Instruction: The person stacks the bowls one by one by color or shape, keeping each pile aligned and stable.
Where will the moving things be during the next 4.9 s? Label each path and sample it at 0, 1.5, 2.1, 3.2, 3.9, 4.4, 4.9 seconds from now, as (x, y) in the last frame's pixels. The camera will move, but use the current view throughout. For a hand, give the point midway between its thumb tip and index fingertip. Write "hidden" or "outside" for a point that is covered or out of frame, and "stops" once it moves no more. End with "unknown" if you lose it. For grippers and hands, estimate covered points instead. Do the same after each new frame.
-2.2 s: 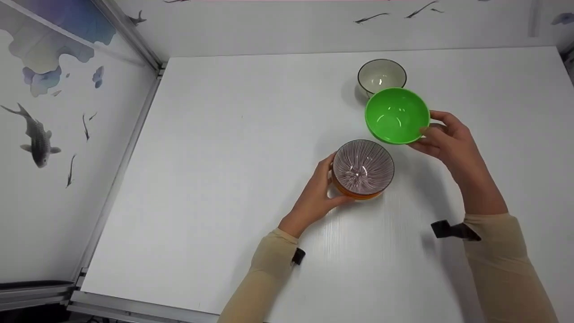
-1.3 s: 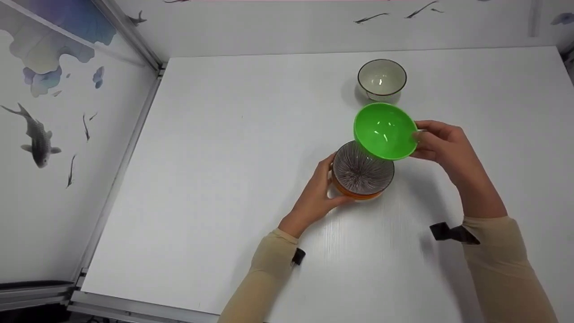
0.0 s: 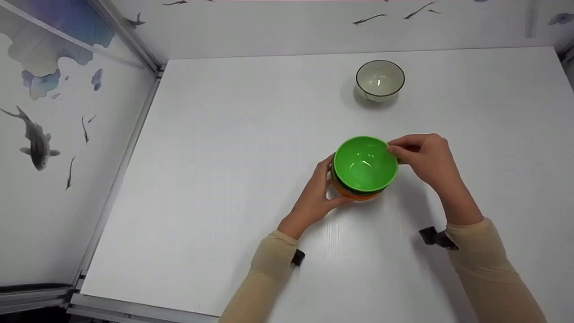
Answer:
right hand: (391, 150) (386, 151) (387, 151) (393, 145) (398, 139) (398, 134) (400, 131)

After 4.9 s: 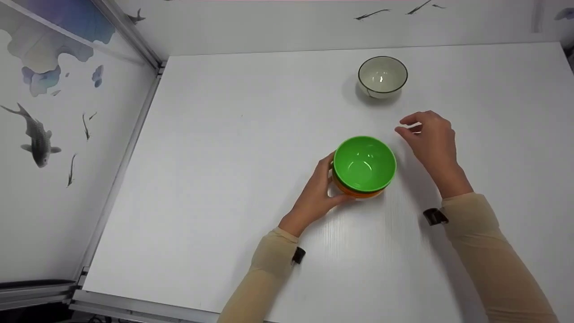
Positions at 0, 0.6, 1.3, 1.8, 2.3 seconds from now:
right hand: (402, 128) (404, 126) (406, 119) (404, 112) (401, 104)

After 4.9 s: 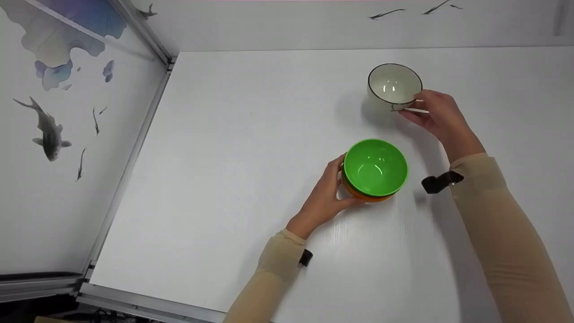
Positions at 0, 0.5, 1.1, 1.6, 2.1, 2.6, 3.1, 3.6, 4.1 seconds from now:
white ceramic bowl with dark rim: (395, 87) (396, 92) (395, 108) (387, 130) (379, 152) (378, 160) stops
right hand: (411, 97) (417, 99) (418, 107) (410, 121) (404, 138) (403, 147) (402, 151) stops

